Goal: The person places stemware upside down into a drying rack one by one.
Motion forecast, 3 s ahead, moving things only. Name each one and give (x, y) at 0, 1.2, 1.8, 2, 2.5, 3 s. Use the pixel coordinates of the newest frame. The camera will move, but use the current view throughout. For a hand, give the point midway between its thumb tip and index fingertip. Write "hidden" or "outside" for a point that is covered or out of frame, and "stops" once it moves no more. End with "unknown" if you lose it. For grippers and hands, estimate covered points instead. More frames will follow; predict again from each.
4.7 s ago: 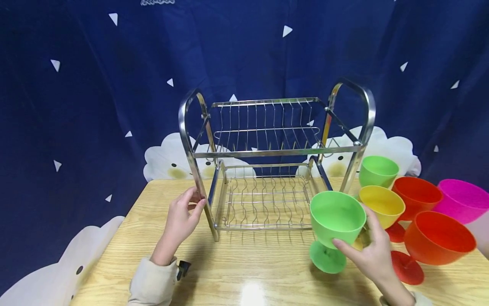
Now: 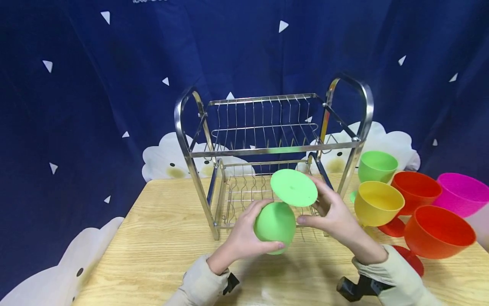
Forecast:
green plastic goblet: (277, 221) (283, 220) (287, 200) (282, 182) (254, 138) hidden
left hand: (283, 221) (247, 216) (195, 195) (201, 192) (204, 191) unknown
right hand: (297, 197) (291, 212) (295, 192) (291, 175) (259, 129) unknown

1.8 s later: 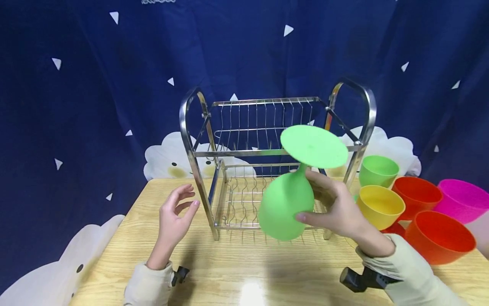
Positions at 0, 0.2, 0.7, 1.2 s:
green plastic goblet: (289, 201) (284, 183) (258, 138) hidden
right hand: (297, 193) (293, 176) (264, 130) unknown

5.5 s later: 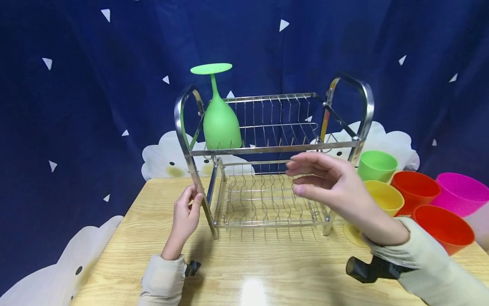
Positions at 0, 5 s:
red plastic goblet: (442, 229) (391, 225)
right hand: (294, 174) (401, 224)

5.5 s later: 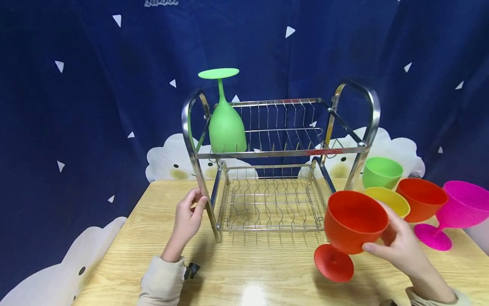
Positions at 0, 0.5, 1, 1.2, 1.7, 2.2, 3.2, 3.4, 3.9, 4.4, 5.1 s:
red plastic goblet: (354, 225) (312, 231) (297, 231) (293, 232) (288, 231) (289, 233) (272, 208) (273, 205) (283, 208) (288, 208) (290, 207)
left hand: (209, 195) (206, 198) (247, 209) (266, 214) (285, 221) (278, 221) (245, 200) (247, 198) (257, 202) (263, 203) (265, 203)
right hand: (362, 222) (319, 224) (298, 226) (292, 229) (286, 230) (296, 224) (336, 211) (322, 211) (310, 201) (305, 203) (303, 205)

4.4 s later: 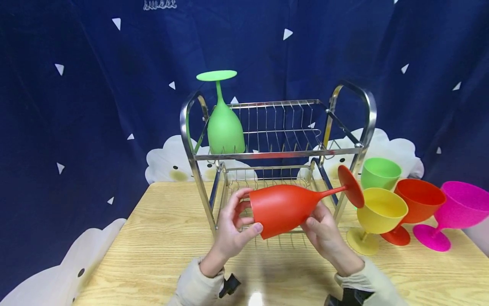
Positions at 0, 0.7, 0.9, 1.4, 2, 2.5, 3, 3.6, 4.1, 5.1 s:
red plastic goblet: (286, 208) (288, 208) (290, 207) (298, 210) (311, 212) (315, 195) (302, 170) (280, 117) (272, 101) (265, 124)
left hand: (261, 204) (263, 203) (263, 203) (246, 206) (201, 200) (201, 190) (205, 191) stops
right hand: (302, 204) (301, 206) (303, 206) (310, 207) (323, 206) (329, 184) (313, 154) (287, 101) (276, 90) (266, 117)

